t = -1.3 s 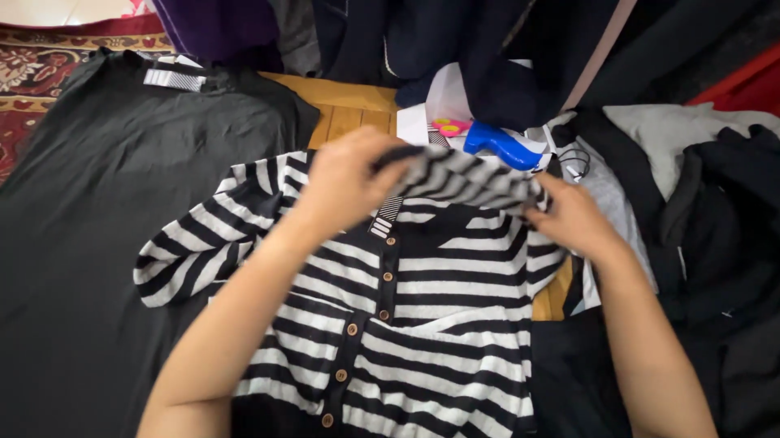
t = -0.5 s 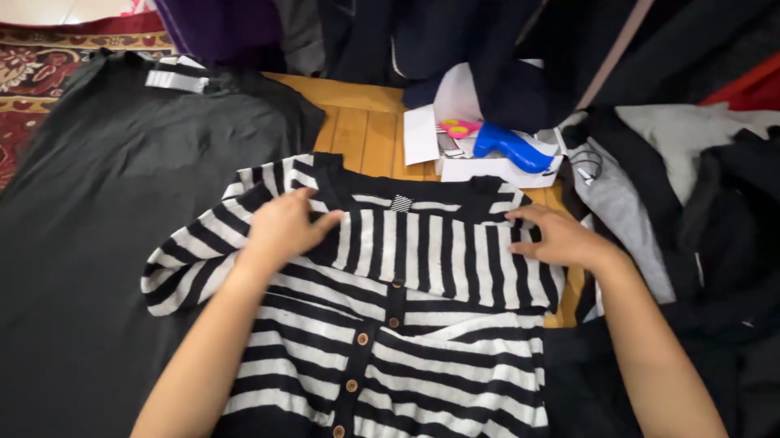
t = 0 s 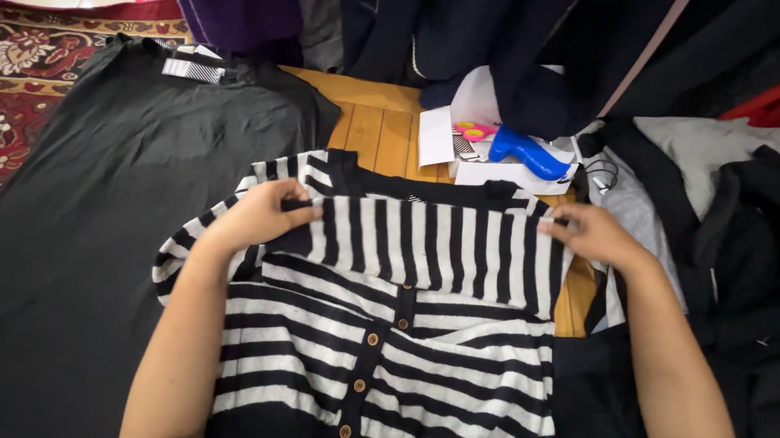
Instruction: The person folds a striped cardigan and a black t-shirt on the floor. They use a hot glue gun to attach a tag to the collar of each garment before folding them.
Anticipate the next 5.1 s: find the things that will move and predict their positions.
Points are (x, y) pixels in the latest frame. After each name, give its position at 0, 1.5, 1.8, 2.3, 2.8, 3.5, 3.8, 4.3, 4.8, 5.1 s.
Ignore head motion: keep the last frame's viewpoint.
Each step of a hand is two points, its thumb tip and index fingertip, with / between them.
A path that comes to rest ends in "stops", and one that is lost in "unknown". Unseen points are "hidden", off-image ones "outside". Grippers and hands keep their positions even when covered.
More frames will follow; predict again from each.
black and white striped cardigan: (396, 298) (371, 312) (384, 309) (389, 308) (385, 302) (391, 303) (397, 305) (389, 292) (389, 302) (386, 309)
left hand: (318, 216)/(308, 206) (258, 196)/(262, 179) (281, 208)/(280, 192) (347, 248)/(327, 174) (264, 259)/(276, 232) (297, 188)/(278, 153) (326, 222)/(289, 188) (317, 223)/(269, 183) (295, 306)/(258, 292) (271, 332)/(230, 332)
right hand: (542, 229)/(545, 223) (415, 132)/(427, 118) (549, 224)/(544, 218) (550, 215)/(558, 210) (544, 269)/(515, 283) (523, 291)/(536, 298) (520, 277)/(547, 250) (521, 275)/(546, 247) (495, 360)/(513, 337) (519, 341)/(541, 359)

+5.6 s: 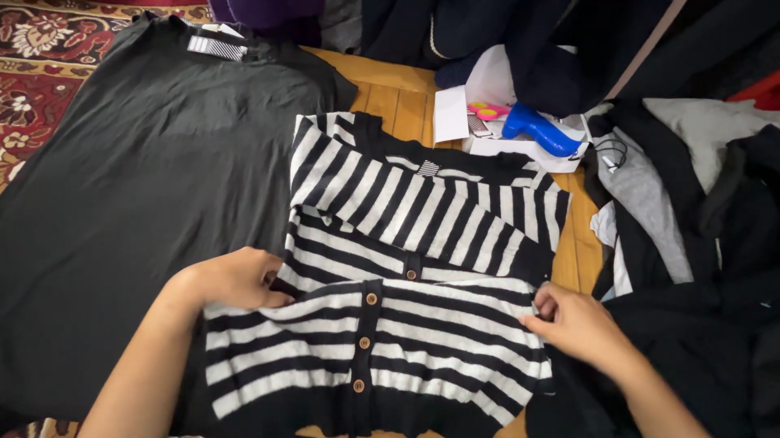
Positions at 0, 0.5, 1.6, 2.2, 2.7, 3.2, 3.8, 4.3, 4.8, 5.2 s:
black and white striped cardigan: (400, 270) (400, 270) (416, 229) (420, 234) (392, 239) (182, 146) (212, 106) (198, 101) (191, 91) (202, 95)
left hand: (289, 304)/(272, 294) (284, 328)/(262, 323) (329, 171)/(295, 127) (343, 186)/(320, 170) (281, 154)/(274, 130) (3, 73)/outside (203, 108)/(190, 84) (237, 133)/(233, 101) (234, 152)/(233, 108) (224, 141)/(234, 111)
right hand: (522, 321)/(534, 311) (493, 334)/(494, 316) (534, 229)/(569, 183) (516, 236)/(539, 221) (535, 248)/(543, 206) (328, 117)/(343, 67) (329, 93)/(350, 69) (251, 175)/(247, 123) (299, 161)/(265, 129) (263, 156)/(264, 126)

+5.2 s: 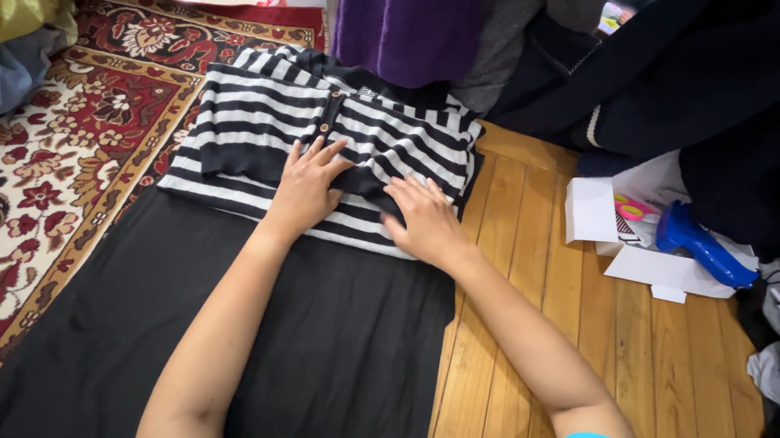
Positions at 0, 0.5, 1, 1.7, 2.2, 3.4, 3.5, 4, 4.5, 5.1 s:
black and white striped cardigan: (327, 148) (333, 167) (327, 178) (264, 310) (254, 327) (286, 248) (276, 260) (282, 249) (292, 242) (299, 245)
left hand: (336, 195)/(352, 166) (215, 140)/(225, 130) (215, 159)/(219, 162) outside outside (211, 87)/(204, 97) (219, 109)/(203, 119) (327, 130)/(316, 113) (305, 111)/(288, 90) (362, 144)/(333, 114)
right hand: (378, 222)/(383, 188) (357, 229)/(351, 217) (332, 279)/(346, 269) outside outside (380, 231)/(358, 235) (373, 271)/(332, 276) (365, 172)/(356, 140) (373, 173)/(365, 131) (406, 164)/(406, 147)

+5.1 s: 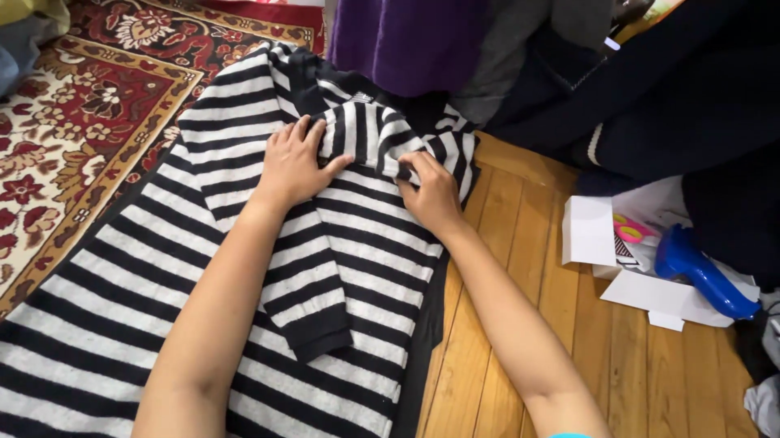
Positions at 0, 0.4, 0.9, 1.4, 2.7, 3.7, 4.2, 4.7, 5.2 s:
black and white striped cardigan: (280, 262) (278, 256) (268, 278) (263, 278) (266, 279) (271, 282) (263, 275) stops
left hand: (352, 158)/(323, 124) (323, 134)/(303, 126) (160, 169)/(143, 162) (237, 173)/(208, 179) (268, 200)/(247, 168) (298, 188)/(292, 166) (263, 180)/(241, 189) (193, 170)/(172, 159) (305, 161)/(291, 134)
right hand: (396, 180)/(397, 163) (387, 187)/(397, 164) (441, 197)/(431, 178) (422, 169)/(440, 139) (377, 165)/(380, 143) (328, 387)/(321, 339) (395, 156)/(406, 126) (436, 151)/(443, 128) (372, 160)/(387, 135)

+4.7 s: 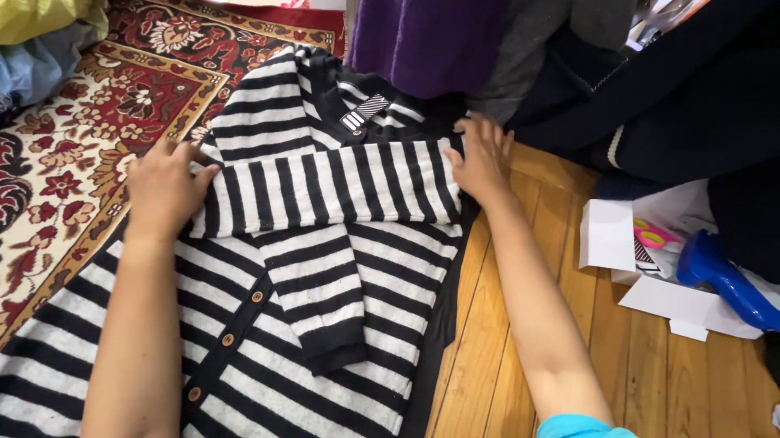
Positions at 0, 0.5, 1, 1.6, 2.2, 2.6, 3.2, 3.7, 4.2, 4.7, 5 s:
black and white striped cardigan: (280, 268) (284, 269) (302, 261) (263, 292) (265, 300) (264, 300) (263, 316) (254, 341) (266, 293) stops
left hand: (217, 168)/(199, 157) (323, 160)/(309, 134) (332, 107)/(315, 88) (162, 197)/(159, 217) (152, 208)/(137, 213) (144, 204)/(127, 210) (119, 242)/(101, 266) (67, 294)/(45, 310) (173, 217)/(147, 216) (161, 200)/(153, 214) (239, 185)/(224, 164)
right hand: (450, 151)/(457, 129) (387, 159)/(402, 136) (400, 142)/(421, 126) (378, 295)/(374, 251) (424, 402)/(386, 397) (419, 385)/(408, 395) outside outside (435, 216)/(430, 179) (428, 181)/(430, 159) (411, 210)/(410, 174)

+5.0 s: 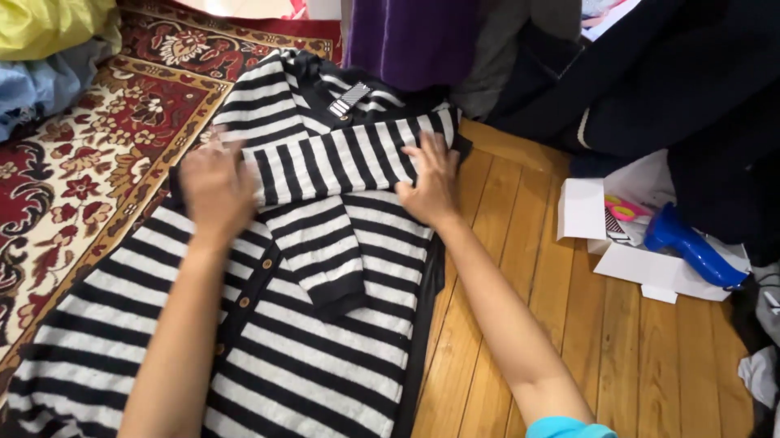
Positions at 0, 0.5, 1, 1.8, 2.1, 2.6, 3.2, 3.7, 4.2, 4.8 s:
black and white striped cardigan: (274, 255) (270, 225) (278, 223) (280, 224) (280, 221) (281, 224) (270, 240) (262, 242) (286, 237) (286, 237)
left hand: (250, 161)/(237, 142) (372, 108)/(355, 89) (380, 122)/(378, 115) (377, 118)/(377, 104) (397, 106)/(392, 110) (402, 124)/(390, 116) (220, 150)/(192, 161) (215, 144)/(181, 139) (222, 185)/(194, 167) (505, 267)/(506, 234)
right hand: (405, 185)/(403, 153) (381, 132)/(394, 121) (433, 122)/(451, 118) (435, 112)/(444, 108) (465, 93)/(472, 92) (459, 119)/(460, 109) (354, 151)/(358, 126) (387, 130)/(381, 115) (366, 176)/(375, 154) (605, 295)/(617, 259)

